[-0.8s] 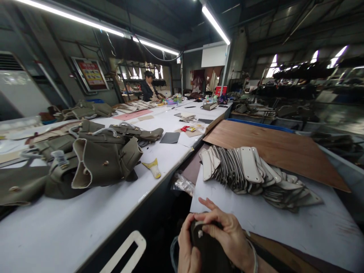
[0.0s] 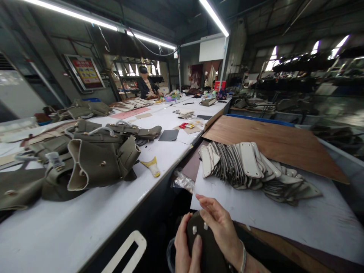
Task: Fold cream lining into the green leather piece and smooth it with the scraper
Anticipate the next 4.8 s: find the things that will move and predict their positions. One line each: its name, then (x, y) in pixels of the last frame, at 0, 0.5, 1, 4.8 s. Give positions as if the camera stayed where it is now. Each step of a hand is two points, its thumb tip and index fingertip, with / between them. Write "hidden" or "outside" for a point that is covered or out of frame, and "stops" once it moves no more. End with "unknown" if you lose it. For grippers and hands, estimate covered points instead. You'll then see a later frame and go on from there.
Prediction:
right hand: (202, 209)/(200, 205) (207, 230)/(204, 232) (203, 227)/(199, 232) outside

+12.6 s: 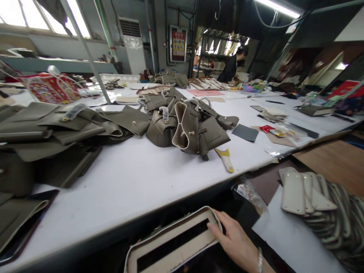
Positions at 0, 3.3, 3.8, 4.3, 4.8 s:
olive green open leather bag body: (179, 254) outside stops

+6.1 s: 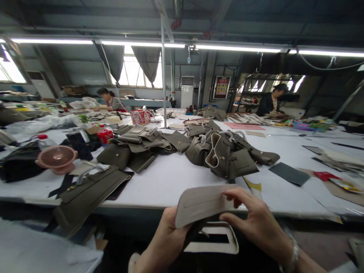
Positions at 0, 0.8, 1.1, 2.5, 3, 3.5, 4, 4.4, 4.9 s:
olive green open leather bag body: (208, 259) (208, 259) (208, 259) hidden hidden (181, 237) (183, 242) (183, 237) (181, 237)
cream lining panel with dark green flap: (205, 206) (202, 206) (201, 215) (195, 230) (199, 233) (199, 230) stops
left hand: (197, 218)/(203, 207) (176, 222)/(180, 222) (178, 233)/(181, 226) unknown
right hand: (222, 213)/(220, 194) (209, 220)/(212, 192) (214, 228)/(208, 203) (194, 236)/(190, 236) (184, 234)/(175, 230) (180, 241)/(165, 233) (176, 242)/(163, 236) (166, 239)/(171, 237) (163, 241)/(163, 239)

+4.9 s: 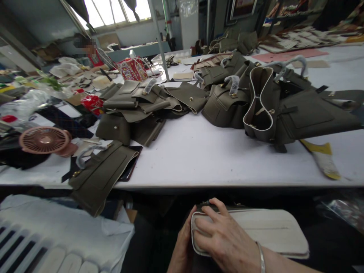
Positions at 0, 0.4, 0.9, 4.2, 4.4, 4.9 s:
olive green open leather bag body: (230, 264) (232, 268) (234, 267) (276, 255) (275, 256) (284, 253)
cream lining panel with dark green flap: (249, 233) (251, 236) (253, 237) (254, 230) (258, 235) (254, 225)
left hand: (187, 225)/(193, 211) (191, 227)/(194, 212) (194, 228)/(197, 210) (304, 251)/(306, 239) (299, 223)/(303, 223) (287, 210)/(297, 221)
right hand: (196, 247)/(196, 242) (204, 241)/(196, 234) (209, 241)/(196, 231) (313, 229)/(278, 217) (308, 238)/(287, 220) (305, 229)/(287, 212)

